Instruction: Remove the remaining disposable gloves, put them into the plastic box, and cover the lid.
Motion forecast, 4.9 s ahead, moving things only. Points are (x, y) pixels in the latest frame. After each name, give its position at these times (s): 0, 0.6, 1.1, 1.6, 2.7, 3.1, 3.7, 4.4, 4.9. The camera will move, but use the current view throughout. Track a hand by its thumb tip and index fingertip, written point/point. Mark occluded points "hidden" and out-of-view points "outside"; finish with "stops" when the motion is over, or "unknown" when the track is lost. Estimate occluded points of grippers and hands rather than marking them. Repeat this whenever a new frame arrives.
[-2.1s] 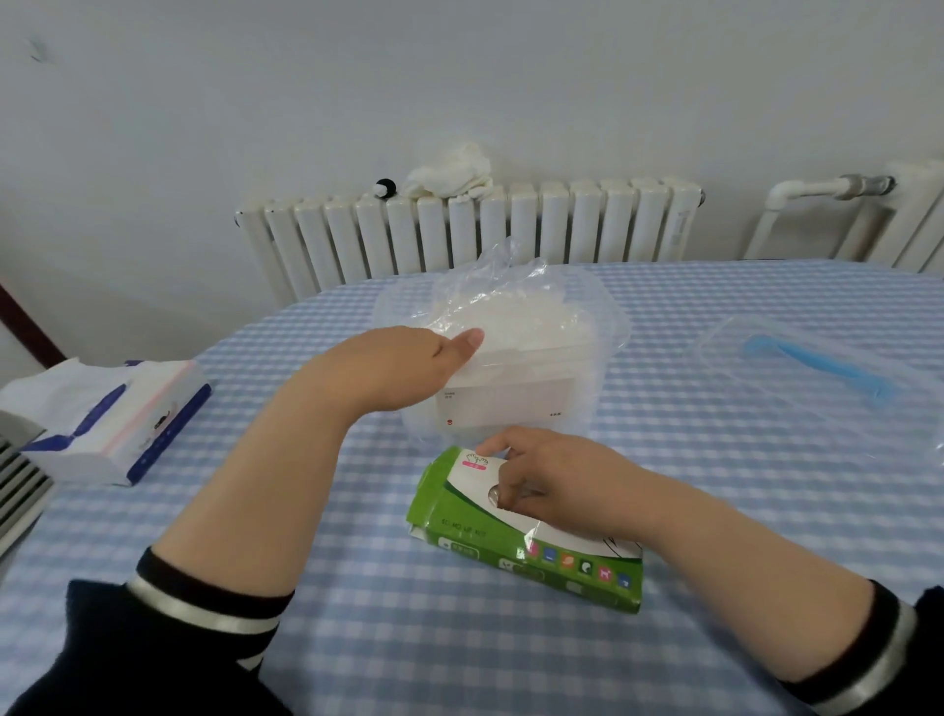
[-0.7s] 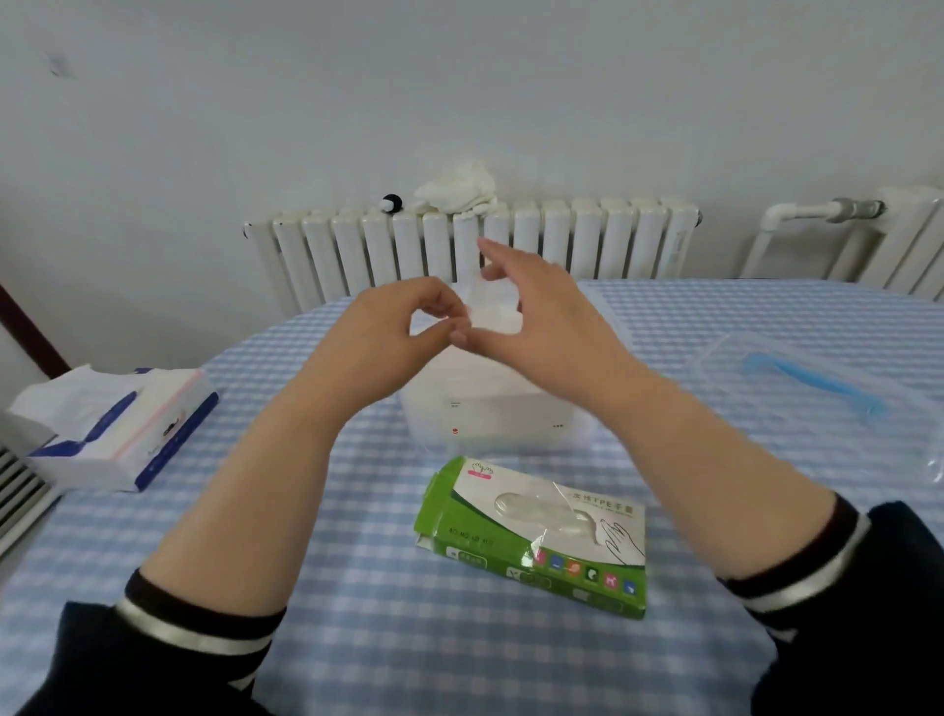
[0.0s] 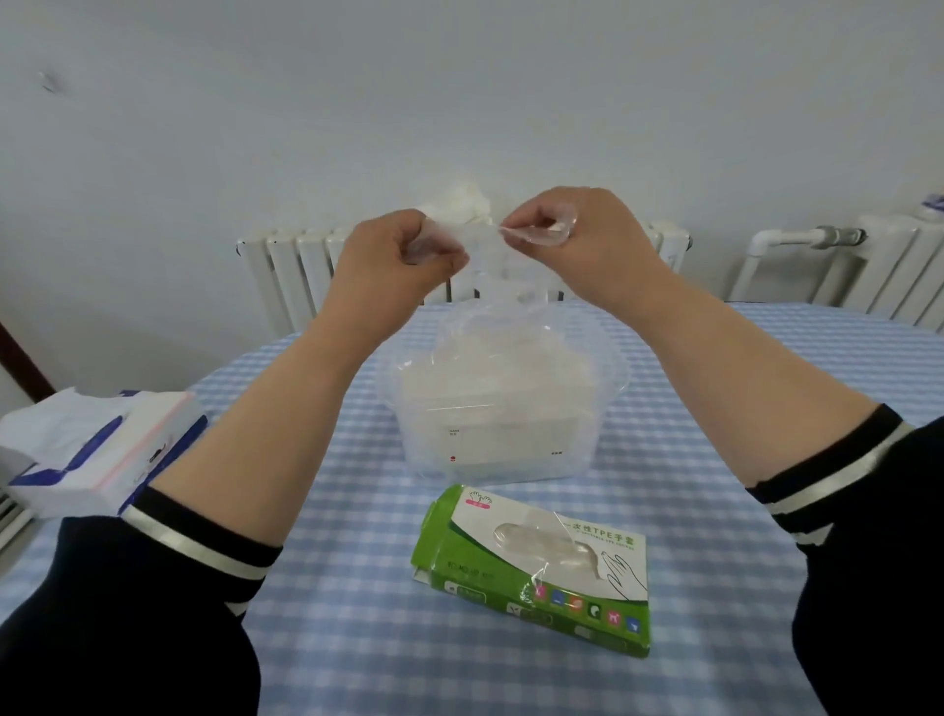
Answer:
clear disposable glove: (496, 273) (483, 351) (489, 373) (499, 362) hidden hidden hidden hidden hidden
clear disposable glove: hidden hidden hidden hidden (536, 512) (560, 451) (546, 450) (556, 454) (539, 396)
left hand: (461, 254)/(456, 256) (439, 366)/(459, 382) (443, 393)/(435, 401) (441, 375)/(430, 378) (523, 578)/(508, 504) (537, 566)/(530, 487) (532, 401)/(528, 461) (534, 432)/(530, 424) (471, 335)/(461, 334)
right hand: (506, 227)/(507, 236) (532, 369)/(495, 394) (513, 393)/(510, 387) (533, 341)/(519, 334) (533, 423)/(539, 435) (634, 314)/(614, 329) (600, 372)/(608, 282) (582, 359)/(585, 412) (567, 303)/(583, 358)

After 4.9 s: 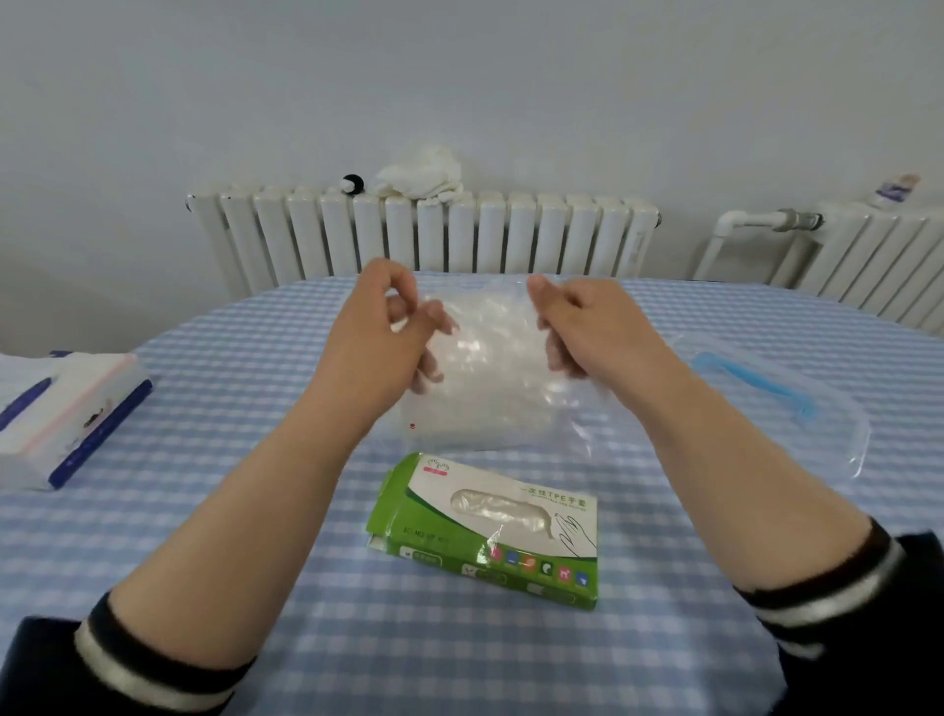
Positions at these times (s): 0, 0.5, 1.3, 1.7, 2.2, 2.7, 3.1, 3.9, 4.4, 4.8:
clear disposable glove: (499, 362) (461, 319) (454, 327) hidden hidden hidden hidden hidden hidden hidden
clear disposable glove: hidden hidden hidden hidden hidden (567, 397) (548, 408) (456, 314) (437, 328) (472, 322)
left hand: (430, 298)/(420, 296) (422, 318)/(431, 330) (405, 345)/(386, 320) (486, 488)/(487, 442) (468, 558)/(482, 473) (475, 526)/(473, 474) (500, 332)/(477, 307) (400, 284)/(403, 280) (380, 336)/(381, 316) (364, 316)/(406, 338)
right hand: (531, 268)/(545, 325) (466, 288)/(477, 261) (500, 331)/(493, 309) (500, 497)/(473, 488) (473, 513)/(473, 520) (535, 372)/(510, 396) (513, 395)/(491, 422) (504, 285)/(498, 282) (469, 363)/(465, 346) (535, 284)/(538, 292)

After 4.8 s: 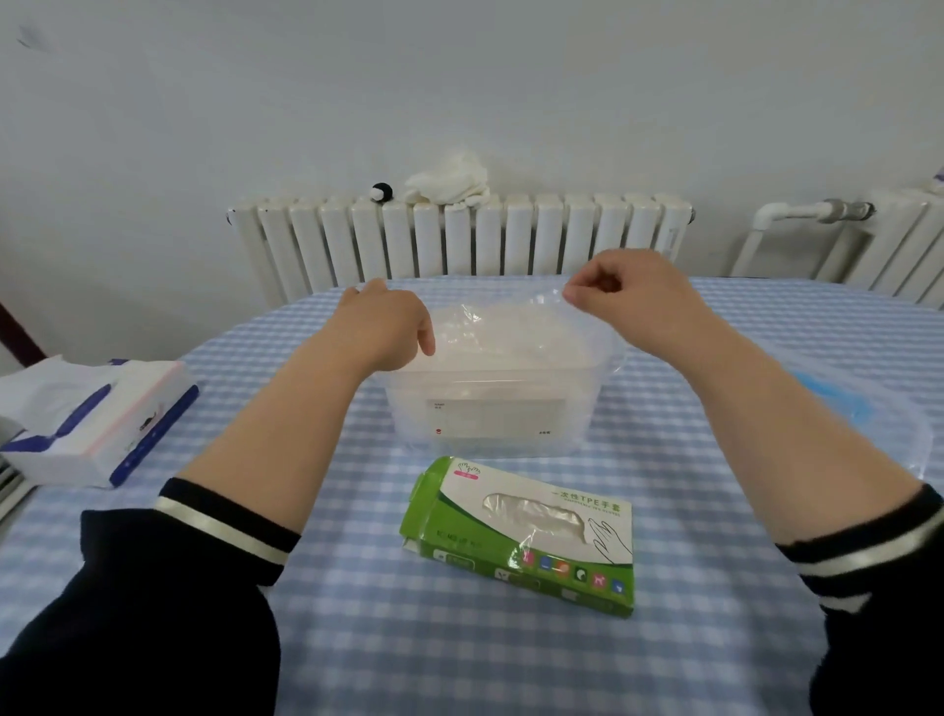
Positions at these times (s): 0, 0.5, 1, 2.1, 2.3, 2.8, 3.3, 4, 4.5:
clear disposable glove: hidden hidden hidden (525, 296) (502, 319) (479, 335) (498, 327) hidden hidden
left hand: (396, 323)/(436, 344) (539, 516)/(541, 445) (512, 572)/(523, 460) (479, 265)/(476, 246) (465, 282)/(454, 255) (439, 333)/(441, 322) (445, 303)/(424, 344) (524, 550)/(526, 461) (513, 554)/(511, 471)
right hand: (564, 288)/(568, 297) (547, 527)/(490, 506) (515, 502)/(512, 515) (701, 281)/(566, 309) (570, 260)/(541, 281) (506, 380)/(499, 358) (538, 358)/(540, 366) (523, 511)/(499, 510) (582, 365)/(574, 391)

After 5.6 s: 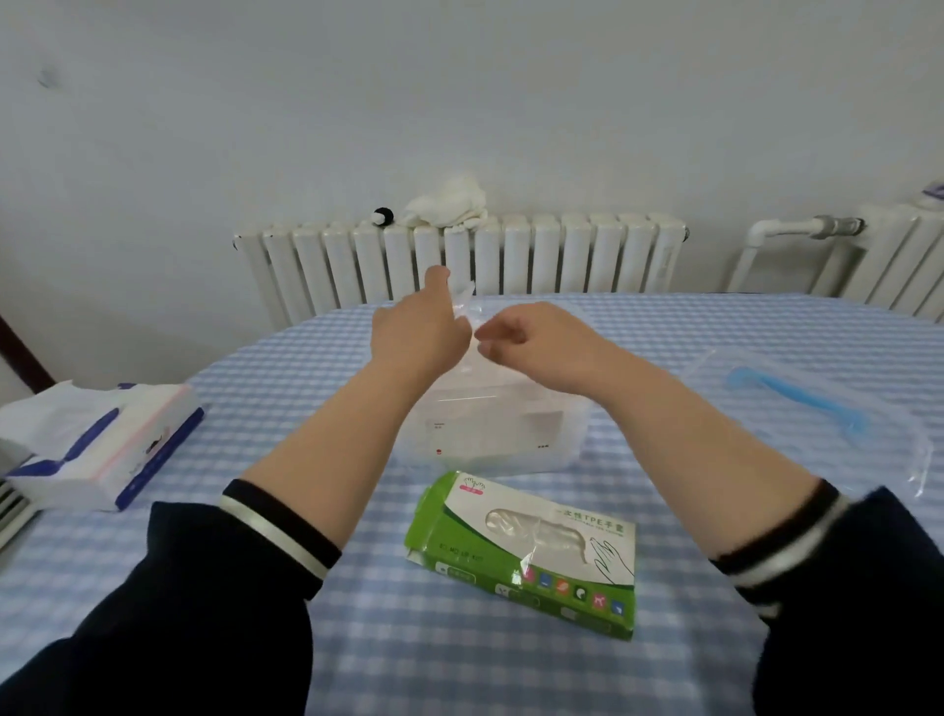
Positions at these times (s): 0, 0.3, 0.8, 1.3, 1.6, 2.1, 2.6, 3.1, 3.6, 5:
clear disposable glove: (472, 337) (467, 351) (491, 350) hidden hidden hidden hidden hidden hidden hidden
clear disposable glove: hidden hidden hidden hidden (534, 522) (581, 474) (561, 382) (503, 335) (504, 340) (495, 348)
left hand: (455, 314)/(443, 272) (440, 359)/(444, 331) (434, 325)/(446, 325) (519, 575)/(536, 474) (514, 580)/(512, 471) (536, 478)/(517, 369) (533, 336)/(537, 361) (512, 302)/(505, 313) (503, 333)/(506, 312) (516, 583)/(519, 471)
right hand: (478, 348)/(473, 339) (482, 383)/(484, 359) (539, 394)/(539, 399) (534, 538)/(485, 526) (525, 493)/(523, 503) (570, 395)/(534, 415) (562, 412)/(539, 450) (606, 374)/(578, 418) (480, 346)/(495, 376) (515, 491)/(513, 503)

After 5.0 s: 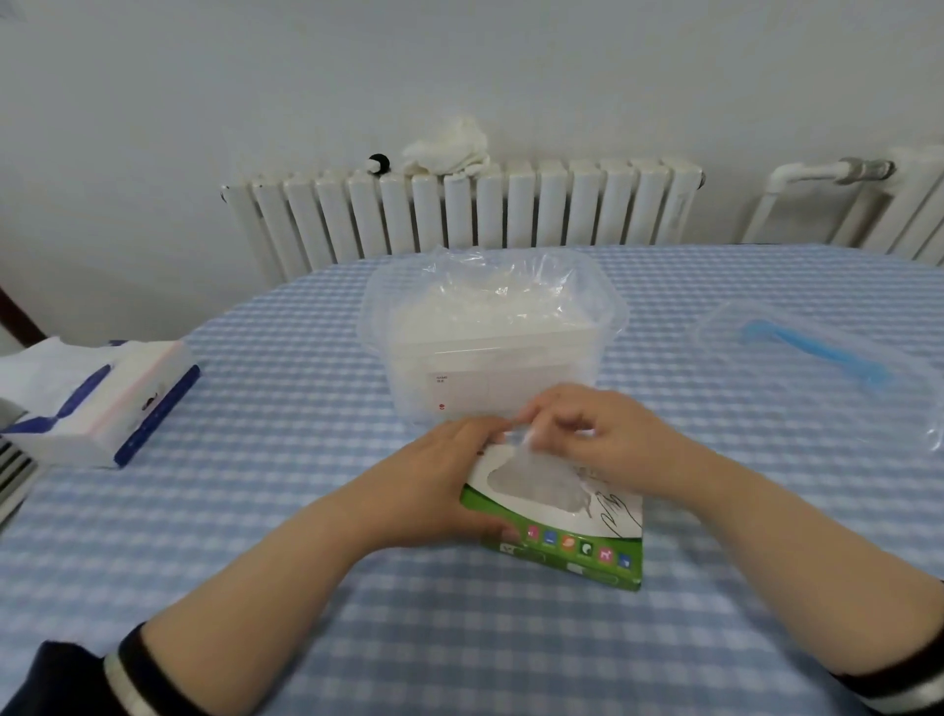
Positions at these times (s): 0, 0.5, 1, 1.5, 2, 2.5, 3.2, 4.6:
clear disposable glove: (537, 472) (576, 418) (538, 289) (497, 278) (494, 282) (494, 282) hidden hidden
left hand: (520, 535)/(524, 425) (546, 437)/(494, 295) (519, 241)/(514, 224) (504, 272)/(483, 237) (445, 303)/(440, 241) (440, 270)/(424, 313) (534, 516)/(539, 433) (445, 244)/(442, 218)
right hand: (520, 444)/(518, 456) (577, 347)/(564, 378) (538, 407)/(512, 481) (495, 290)/(468, 275) (468, 313)/(534, 362) (550, 330)/(553, 305) (520, 490)/(501, 489) (544, 379)/(507, 414)

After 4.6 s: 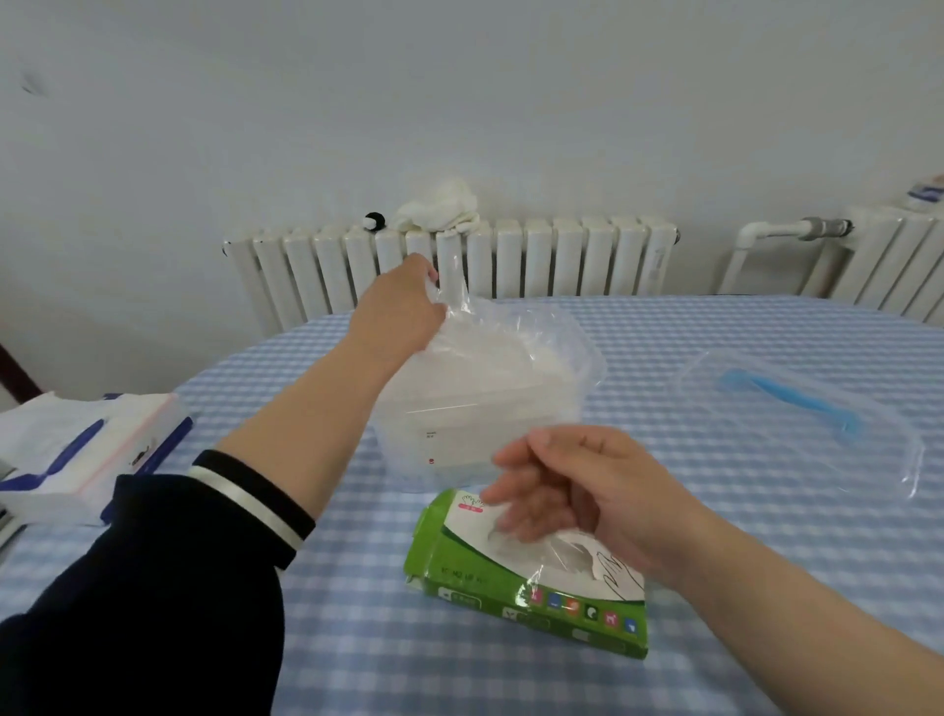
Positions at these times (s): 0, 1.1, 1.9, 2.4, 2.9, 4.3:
clear disposable glove: hidden hidden (526, 546) (593, 448) (532, 366) (496, 350)
left hand: (436, 303)/(433, 278) (427, 307)/(436, 348) (518, 595)/(520, 484) (527, 488)/(505, 405) (515, 296)/(513, 301) (426, 346)/(439, 333)
right hand: (529, 437)/(495, 471) (542, 325)/(530, 335) (515, 539)/(515, 551) (580, 408)/(549, 421) (516, 485)/(473, 515) (550, 564)/(506, 548)

